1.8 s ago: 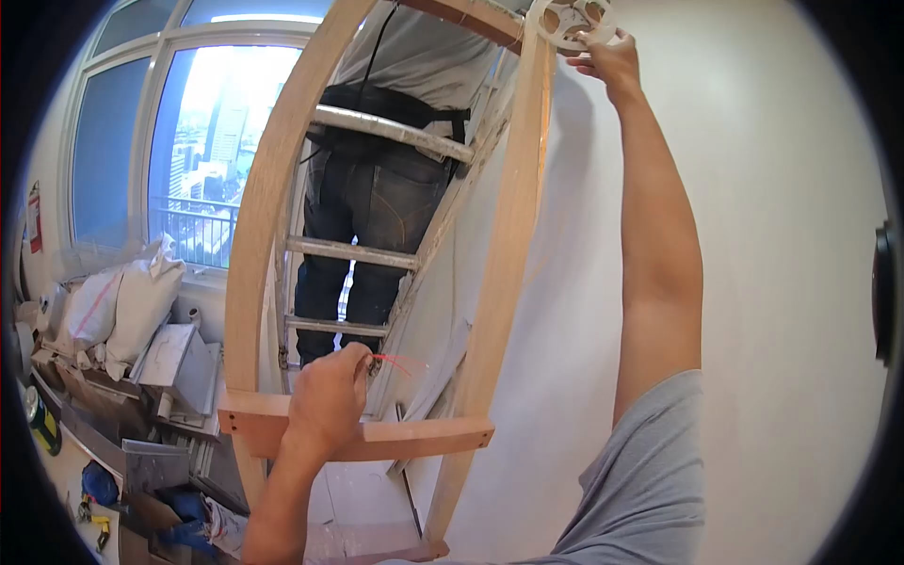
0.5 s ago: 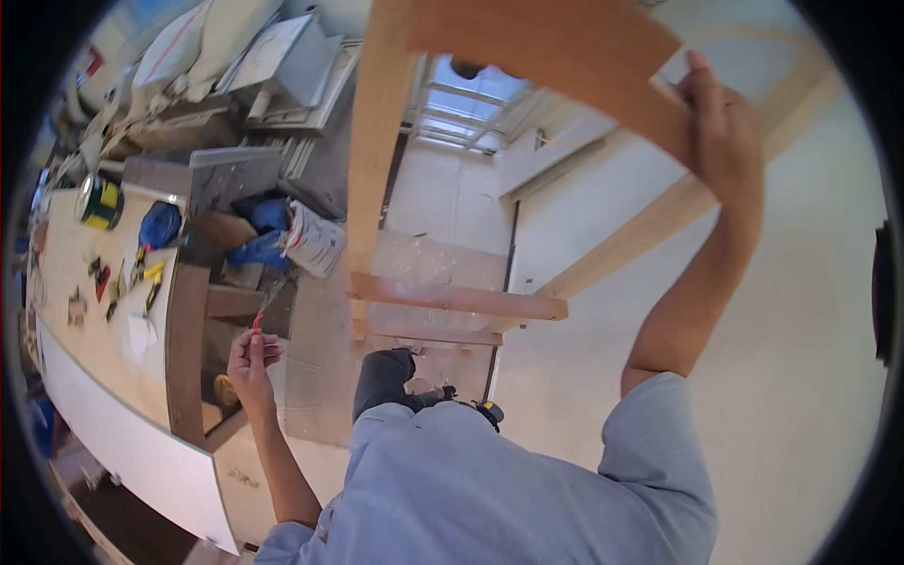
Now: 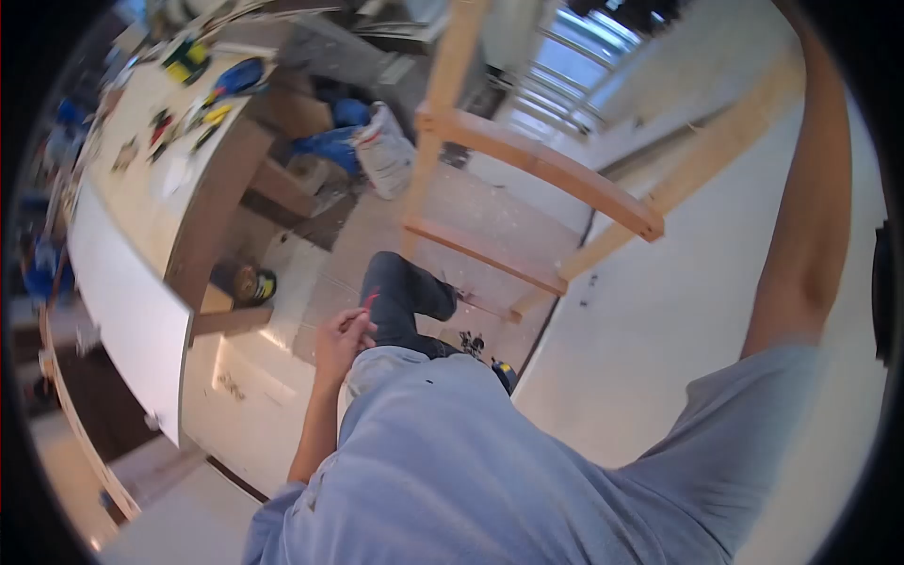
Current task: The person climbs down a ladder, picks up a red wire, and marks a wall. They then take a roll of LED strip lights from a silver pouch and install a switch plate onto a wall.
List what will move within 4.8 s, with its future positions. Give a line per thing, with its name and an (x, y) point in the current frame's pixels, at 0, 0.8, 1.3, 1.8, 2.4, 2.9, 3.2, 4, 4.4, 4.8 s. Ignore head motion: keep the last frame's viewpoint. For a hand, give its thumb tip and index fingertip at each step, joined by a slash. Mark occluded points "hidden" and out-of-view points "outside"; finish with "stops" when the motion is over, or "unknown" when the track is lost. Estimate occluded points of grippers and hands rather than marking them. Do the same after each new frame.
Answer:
red wire pieces: (369, 302) (314, 306) (262, 208) (347, 110) (433, 89) (511, 31) hidden hidden hidden hidden
left hand: (363, 314)/(368, 314) (294, 308)/(297, 312) (248, 202)/(250, 206) (338, 104)/(337, 107) (430, 78)/(433, 83) (516, 23)/(516, 30) outside outside (512, 15)/(512, 14) (488, 17)/(487, 16)

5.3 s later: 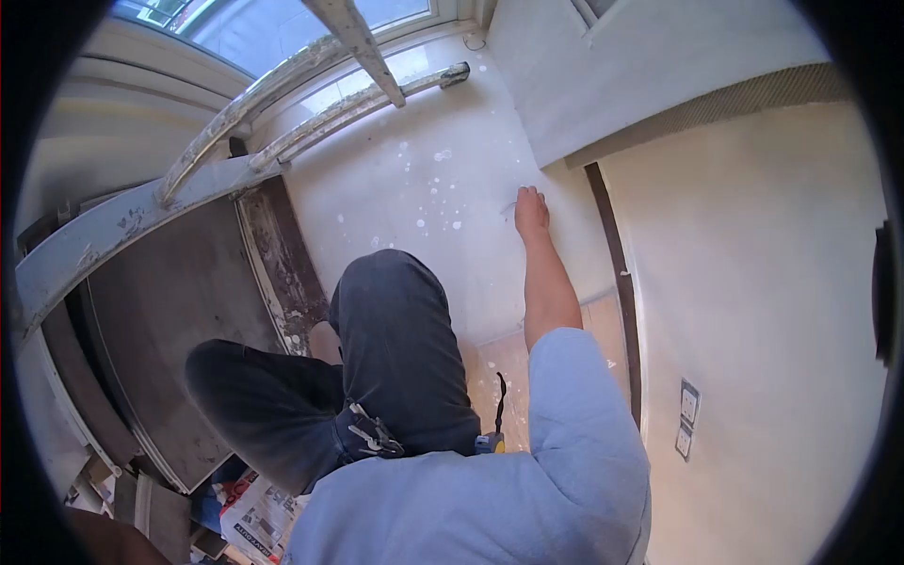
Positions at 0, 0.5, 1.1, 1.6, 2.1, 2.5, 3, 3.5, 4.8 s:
red wire pieces: hidden hidden (421, 104) (483, 75) (488, 62) (497, 84) (508, 114) (542, 163) (111, 315)
short wire scrap: (510, 208) (783, 265) (832, 287) (861, 303) hidden hidden hidden hidden hidden
left hand: (44, 318)/(47, 308) (40, 330)/(42, 321) (421, 114)/(422, 97) (486, 51)/(485, 56) (484, 62)/(484, 60) (485, 68)/(484, 67) (502, 118)/(502, 119) (545, 135)/(544, 135) (112, 309)/(113, 300)
right hand: (523, 205)/(521, 195) (789, 272)/(795, 258) unknown

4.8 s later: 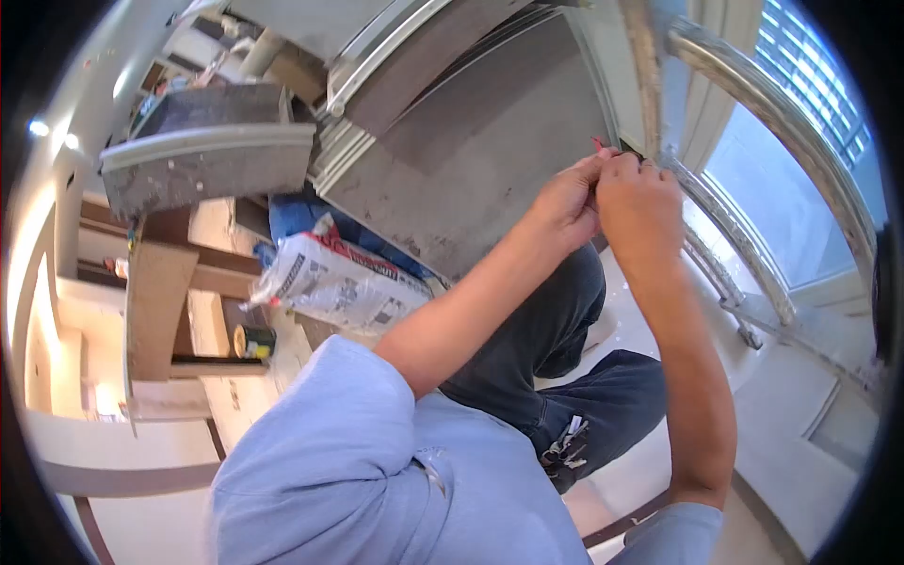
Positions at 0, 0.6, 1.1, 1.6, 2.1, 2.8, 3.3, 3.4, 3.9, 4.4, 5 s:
red wire pieces: (603, 148) (374, 208) (375, 235) (376, 143) (368, 157) (238, 190) (165, 164) (158, 166) (98, 258) (94, 315) (109, 337)
left hand: (608, 149)/(619, 153) (378, 207)/(384, 201) (371, 231)/(376, 230) (370, 155)/(377, 157) (359, 159)/(380, 151) (230, 196)/(244, 192) (162, 168)/(186, 162) (154, 172)/(171, 165) (98, 274)/(101, 271) (88, 329)/(92, 325) (110, 350)/(114, 352)
right hand: (621, 181)/(621, 171) (714, 49)/(779, 102) (681, 54)/(774, 95) (801, 117)/(841, 126) (649, 127)/(686, 131) (236, 126)/(261, 120) (156, 162)/(164, 169) (149, 166)/(157, 172) (92, 246)/(96, 245) (94, 300)/(97, 303) (105, 323)/(107, 325)

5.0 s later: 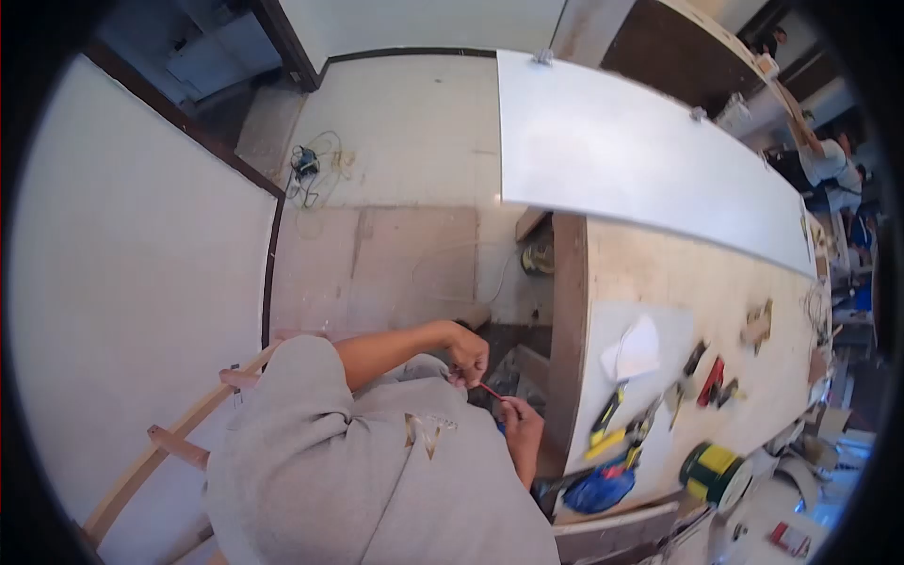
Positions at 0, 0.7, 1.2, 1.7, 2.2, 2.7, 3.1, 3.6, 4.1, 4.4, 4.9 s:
red wire pieces: (490, 391) (521, 281) (449, 114) (422, 24) outside outside (607, 4) (682, 31) (738, 75) (756, 99) (779, 122)
left hand: (473, 384)/(467, 387) (515, 276)/(510, 287) (443, 112)/(447, 121) (412, 27)/(414, 33) outside outside outside (674, 25)/(672, 28) (734, 66)/(730, 67) (753, 92)/(751, 93) (776, 116)/(774, 117)
right hand: (507, 404)/(504, 401) (540, 280)/(537, 274) (454, 105)/(452, 110) (432, 16)/(425, 23) outside outside (618, 10)/(615, 10) (691, 35)/(689, 36) (744, 84)/(742, 84) (762, 107)/(761, 108) (786, 128)/(783, 127)

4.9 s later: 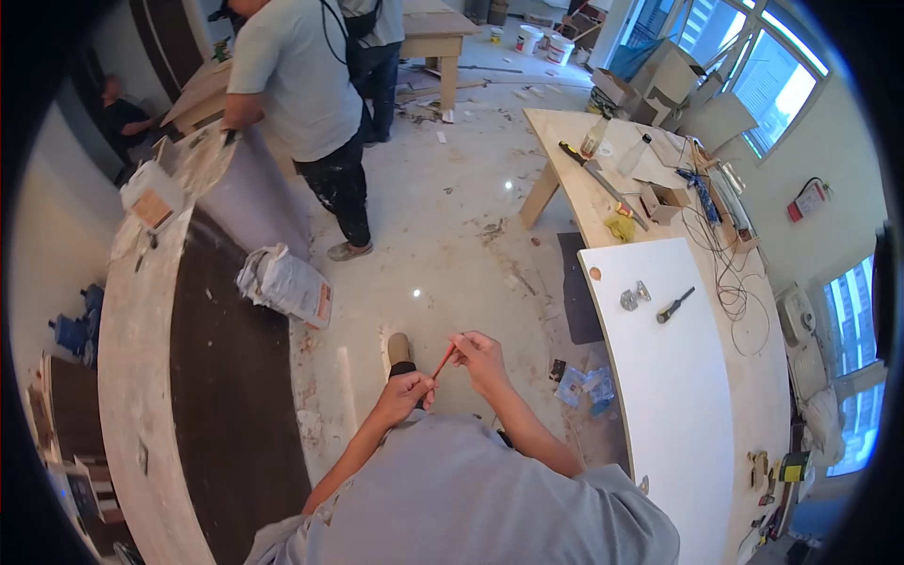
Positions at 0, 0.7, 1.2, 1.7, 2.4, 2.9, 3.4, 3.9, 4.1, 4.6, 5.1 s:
red wire pieces: (444, 362) (504, 153) (515, 85) (536, 64) (580, 52) (629, 81) (663, 99) (665, 108) (673, 104) (698, 113) (696, 117)
silver foil pouch: hidden (729, 184) (729, 184) (729, 184) (729, 184) (729, 184) (729, 184) (737, 189) (743, 144) (700, 127) (700, 133)
left hand: (431, 381)/(437, 388) (493, 155)/(494, 162) (509, 86)/(509, 91) (529, 62)/(527, 66) (574, 52)/(573, 55) (627, 78)/(625, 80) (708, 125)/(707, 129) (743, 189)/(741, 190) (746, 142)/(745, 146) (707, 122)/(704, 122) (701, 120)/(701, 126)
right hand: (458, 335)/(452, 340) (518, 146)/(513, 149) (527, 80)/(523, 83) (546, 64)/(544, 67) (588, 51)/(586, 53) (632, 82)/(629, 83) (667, 100)/(664, 101) (668, 111)/(666, 111) (675, 106)/(674, 106) (698, 114)/(700, 114) (696, 118)/(697, 118)

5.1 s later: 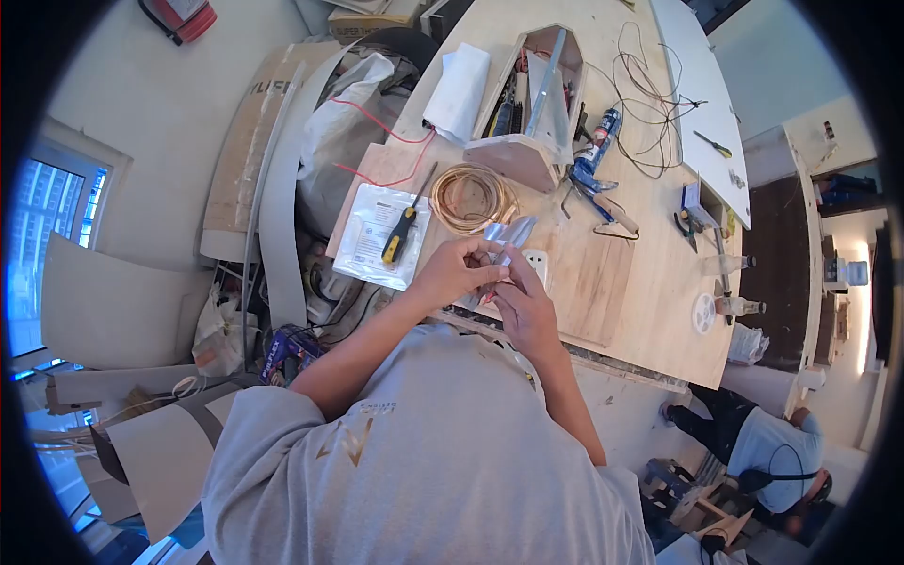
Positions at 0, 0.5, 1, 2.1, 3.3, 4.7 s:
red wire pieces: (489, 297) (502, 300) (501, 301) (503, 289) (505, 292) (551, 283)
silver foil pouch: (501, 249) (501, 259) (509, 260) (503, 251) (514, 265) (535, 244)
left hand: (504, 272)/(505, 258) (504, 277)/(504, 276) (508, 274)/(510, 275) (513, 265)/(516, 264) (511, 270)/(506, 270) (544, 270)/(542, 265)
right hand: (495, 294)/(495, 289) (508, 302)/(507, 293) (515, 304)/(511, 292) (515, 294)/(513, 283) (526, 295)/(523, 285) (559, 288)/(557, 277)

